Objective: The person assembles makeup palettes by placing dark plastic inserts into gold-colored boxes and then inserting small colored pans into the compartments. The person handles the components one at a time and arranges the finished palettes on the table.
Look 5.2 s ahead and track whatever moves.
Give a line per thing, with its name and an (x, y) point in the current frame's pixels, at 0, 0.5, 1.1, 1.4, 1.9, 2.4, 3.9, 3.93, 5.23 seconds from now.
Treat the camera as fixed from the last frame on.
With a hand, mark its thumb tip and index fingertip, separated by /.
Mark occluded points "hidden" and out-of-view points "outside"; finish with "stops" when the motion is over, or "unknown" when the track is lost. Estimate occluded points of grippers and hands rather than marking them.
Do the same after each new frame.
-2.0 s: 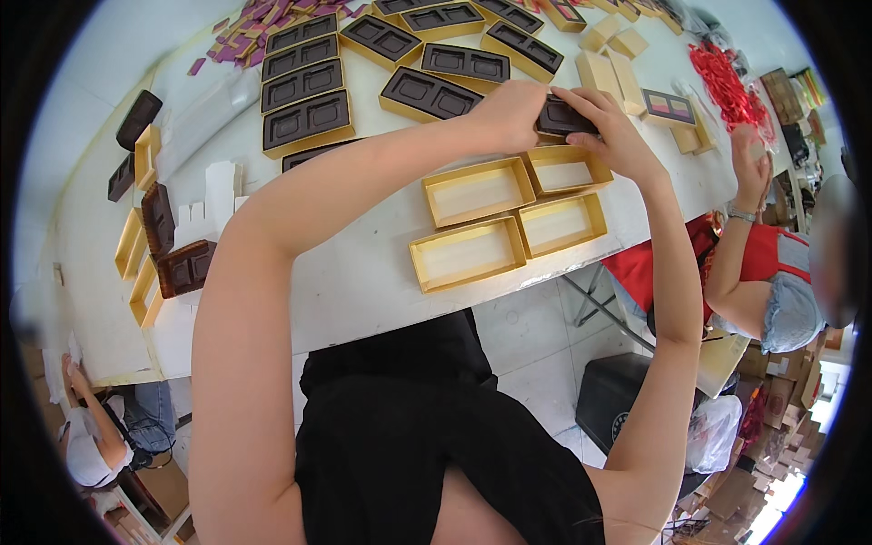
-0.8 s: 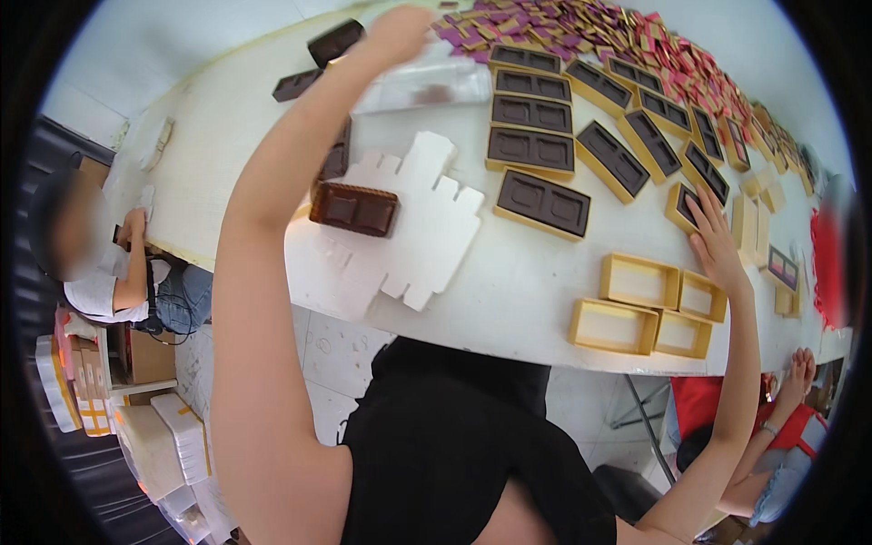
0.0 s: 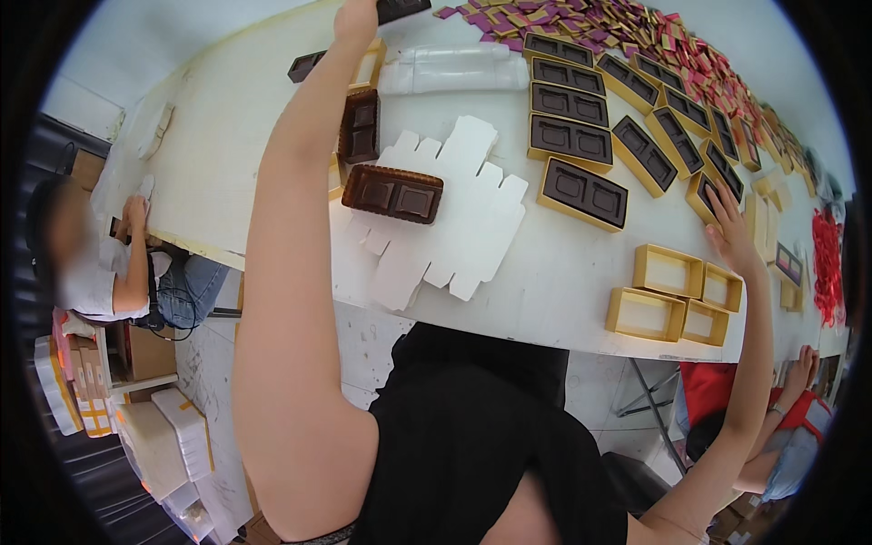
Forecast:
gold box: (722, 287) (722, 287) (722, 287) (716, 269) (708, 245) (718, 254) (712, 250) (711, 247) (717, 238)
dark plastic insert: (392, 193) (415, 196) (658, 263) (729, 266) (713, 239) (721, 250) (715, 247) (714, 244) (719, 236)
dark plastic insert: (399, 8) (429, 2) (429, 2) (429, 2) (429, 2) (429, 2) (429, 2) outside (717, 285)
left hand: (354, 8)/outside (416, 210)/(417, 173) (707, 214)/(689, 262) (724, 241)/(711, 237) (693, 253)/(698, 225) (697, 260)/(688, 233) (548, 7)/outside outside (656, 294)/(693, 249)
right hand: (709, 224)/(707, 185) (678, 301)/(689, 248) (662, 326)/(705, 259) (713, 297)/(745, 246) (708, 253)/(716, 220) (741, 237)/(742, 242) (709, 272)/(716, 243) (709, 272)/(716, 243) (718, 301)/(715, 275)

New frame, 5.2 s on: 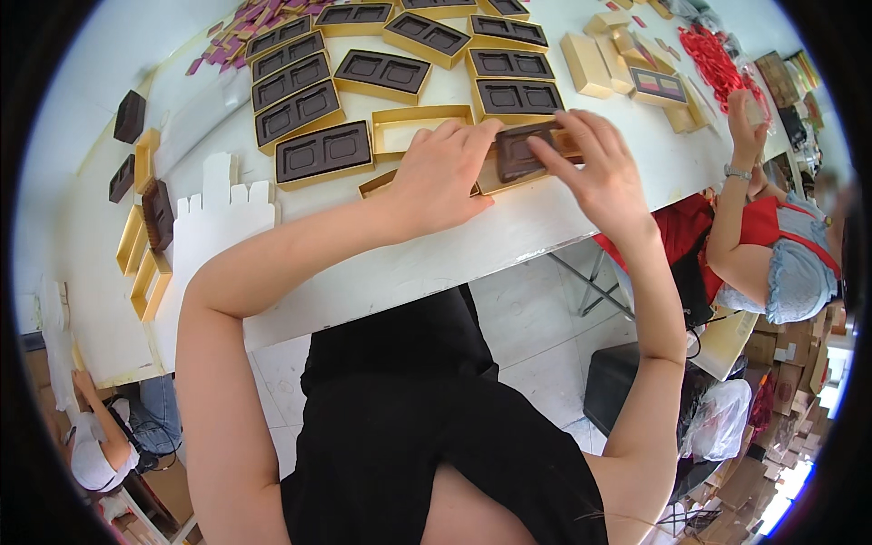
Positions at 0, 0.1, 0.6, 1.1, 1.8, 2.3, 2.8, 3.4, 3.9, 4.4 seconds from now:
gold box: (534, 166) (528, 165) (518, 164) (526, 176) (512, 172) (533, 152) (502, 154) stops
gold box: (420, 129) (420, 129) (420, 129) (420, 129) (420, 129) (420, 129) (420, 129) (438, 123) (435, 134) (436, 131)
dark plastic insert: (537, 150) (536, 148) (519, 160) (528, 172) (515, 166) (537, 148) (507, 150) stops
dark plastic insert: (157, 214) (157, 214) (157, 214) (157, 214) (157, 214) (156, 203) (222, 180) (433, 112) (427, 129) (430, 128)
left hand: (485, 198)/(497, 128) (487, 193)/(498, 123) (485, 201)/(483, 168) (489, 197)/(490, 175) (168, 100)/(152, 115) (157, 201)/(145, 200) (239, 147)/(245, 150) (404, 147)/(398, 107) (399, 131)/(390, 127) (395, 129)/(407, 114)
right hand: (569, 165)/(540, 140) (567, 168)/(539, 144) (529, 180)/(516, 157) (575, 193)/(537, 158) (541, 188)/(531, 149) (548, 176)/(536, 129) (450, 264)/(478, 210) (441, 91)/(433, 82) (443, 107)/(435, 98) (455, 97)/(428, 94)

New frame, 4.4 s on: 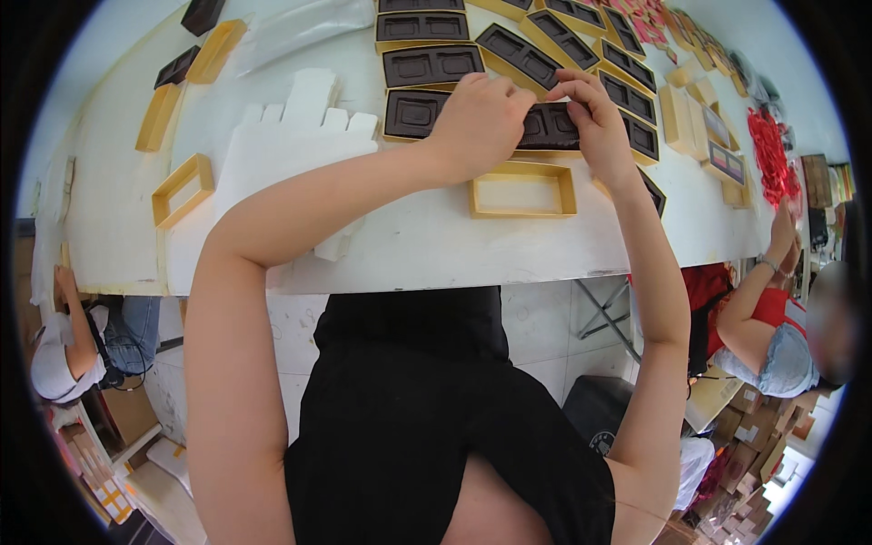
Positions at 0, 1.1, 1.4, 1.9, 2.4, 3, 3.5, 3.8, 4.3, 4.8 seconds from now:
gold box: (646, 195) (646, 195) (646, 195) (646, 195) (646, 195) (646, 195) (646, 195) (611, 159) (621, 164) (621, 164)
gold box: (523, 191) (523, 191) (523, 191) (523, 191) (516, 203) (512, 204) (473, 179) (479, 170) stops
dark plastic insert: (650, 193) (650, 193) (650, 193) (650, 193) (650, 193) (650, 193) (650, 193) (613, 157) (624, 162) (624, 162)
dark plastic insert: (176, 67) (176, 67) (190, 53) (548, 187) (519, 196) (513, 197) (474, 178) (479, 170) stops
gold box with dark insert: (623, 31) (623, 31) (623, 31) (623, 31) (623, 31) (623, 31) (623, 31) (623, 31) (616, 36) (584, 27)
left hand: (512, 114)/(528, 104) outside (184, 65)/(182, 46) (500, 211)/(512, 128) (483, 226)/(501, 177) (470, 224)/(478, 194) (433, 217)/(439, 185) (513, 135)/(549, 68) (610, 69)/(614, 47) (590, 73)/(572, 32)
right hand: (572, 107)/(551, 95) (582, 163)/(578, 138) (574, 164)/(569, 133) (564, 229)/(561, 167) (524, 227)/(512, 185) (550, 235)/(529, 201) (598, 204)/(626, 138) (581, 160)/(594, 121) (619, 17)/(619, 11) (603, 33)/(608, 26)

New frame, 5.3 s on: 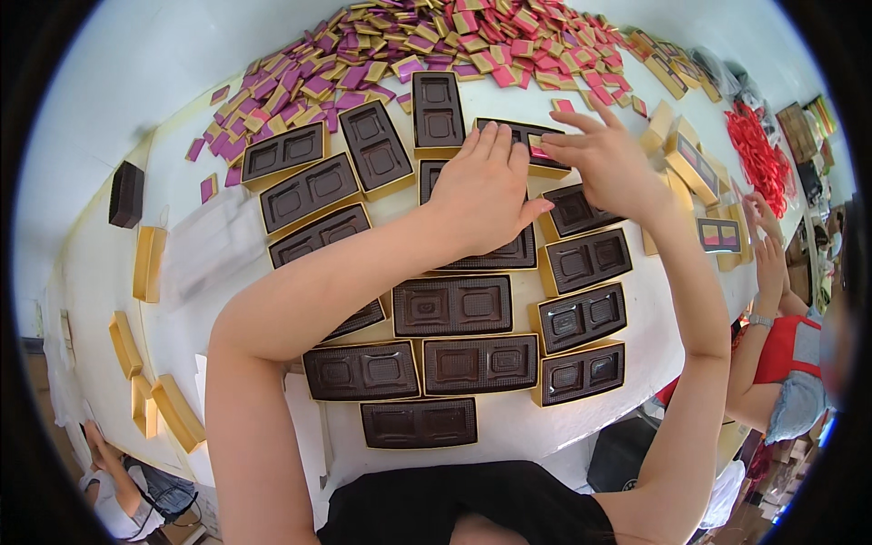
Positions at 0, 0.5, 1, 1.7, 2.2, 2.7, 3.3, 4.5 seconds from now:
gold box with dark insert: (523, 146) (525, 144) (524, 140) (524, 139) (559, 149) stops
pink and gold pan: (542, 146) (580, 153) stops
purple and gold pan: hidden hidden (519, 81) (533, 113) (544, 144) stops
pink and gold pan: hidden hidden hidden hidden (582, 100) (616, 129) (618, 206) (606, 204)
left hand: (545, 203)/(514, 142) (544, 206)/(541, 156) (541, 194)/(547, 146) (500, 174)/(505, 131) (512, 183)/(522, 151) (534, 217)/(558, 205) (535, 229)/(564, 225) (533, 215)/(551, 202)
right hand: (581, 163)/(550, 149) (477, 78)/(467, 66) (521, 71)/(506, 64) (519, 182)/(501, 138) (569, 115)/(561, 92) (634, 132)/(610, 102) (621, 197)/(606, 199) (554, 83)/(544, 64)

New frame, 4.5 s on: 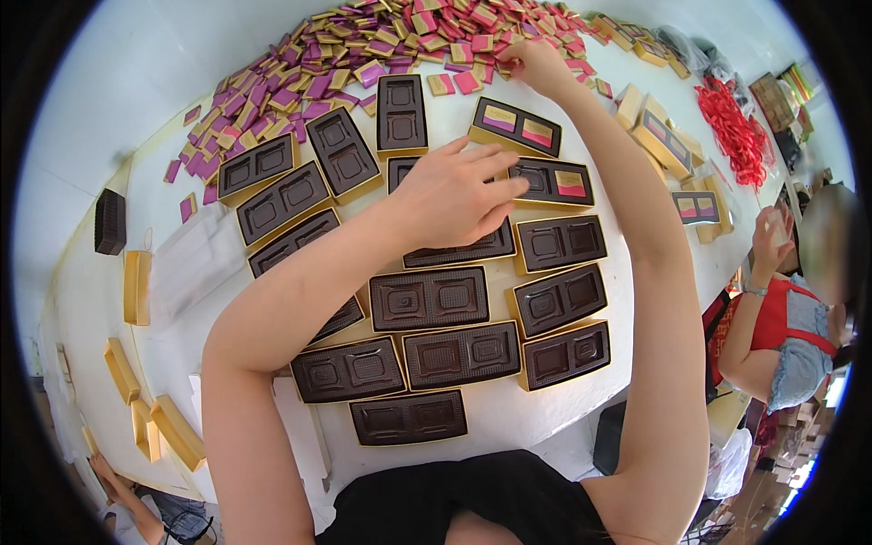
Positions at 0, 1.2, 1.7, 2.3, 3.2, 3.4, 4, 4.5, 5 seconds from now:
purple and gold pan: hidden hidden hidden hidden (559, 133) (544, 167) (542, 178) (539, 187) (539, 188)
left hand: (500, 203)/(517, 188) (361, 48)/(353, 40) (300, 76)/(264, 66) (370, 17)/(379, 42) (511, 97)/(512, 119) (499, 117)/(495, 121) (488, 199)/(523, 182) (488, 204)/(527, 182) (479, 201)/(518, 191)
right hand: (513, 72)/(502, 55) (475, 48)/(467, 39) (472, 46)/(463, 42) (507, 76)/(498, 61) (539, 143)/(547, 100) (552, 173)/(541, 133) (536, 221)/(533, 186) (547, 85)/(550, 71) (584, 204)/(593, 198)

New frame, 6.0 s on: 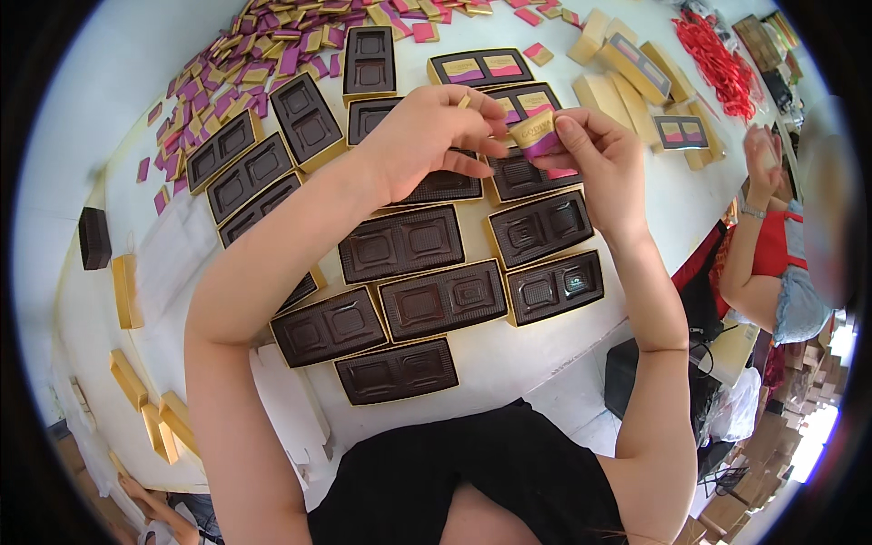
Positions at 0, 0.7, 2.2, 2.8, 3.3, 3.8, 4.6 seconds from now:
gold box with dark insert: (531, 173) (531, 173) (531, 173) (531, 173) (531, 173) (531, 173) (545, 124)
gold box: (540, 229) (540, 229) (540, 229) (540, 229) (540, 229) (540, 229) (533, 174)
dark plastic insert: (540, 228) (540, 228) (540, 228) (540, 228) (540, 228) (540, 228) (533, 171)
gold box with dark insert: (518, 109) (518, 109) (518, 109) (518, 109) (518, 109) (518, 109) (516, 80)
pink and gold pan: (537, 104) (537, 104) (537, 104) (537, 104) (537, 104) (537, 104) (545, 72)
purple and gold pan: (504, 112) (504, 112) (504, 112) (504, 112) (504, 112) (504, 112) (499, 79)
purple and gold pan: (537, 134) (515, 170) (531, 172) (531, 172) (531, 172) (531, 172) hidden
purple and gold pan: (465, 102) (486, 115) (526, 196) (560, 230) (522, 238) (523, 234) (516, 171)
left hand: (501, 121)/(508, 118) (488, 126)/(484, 113) (512, 195)/(520, 177) (535, 217)/(534, 202) (507, 200)/(518, 189) (494, 177)/(468, 81) (484, 156)/(442, 65)
right hand: (550, 125)/(537, 125) (524, 211)/(525, 166) (589, 254)/(568, 229) (550, 258)/(560, 204) (547, 263)/(535, 234) (525, 229)/(521, 154) (504, 139)/(505, 80)

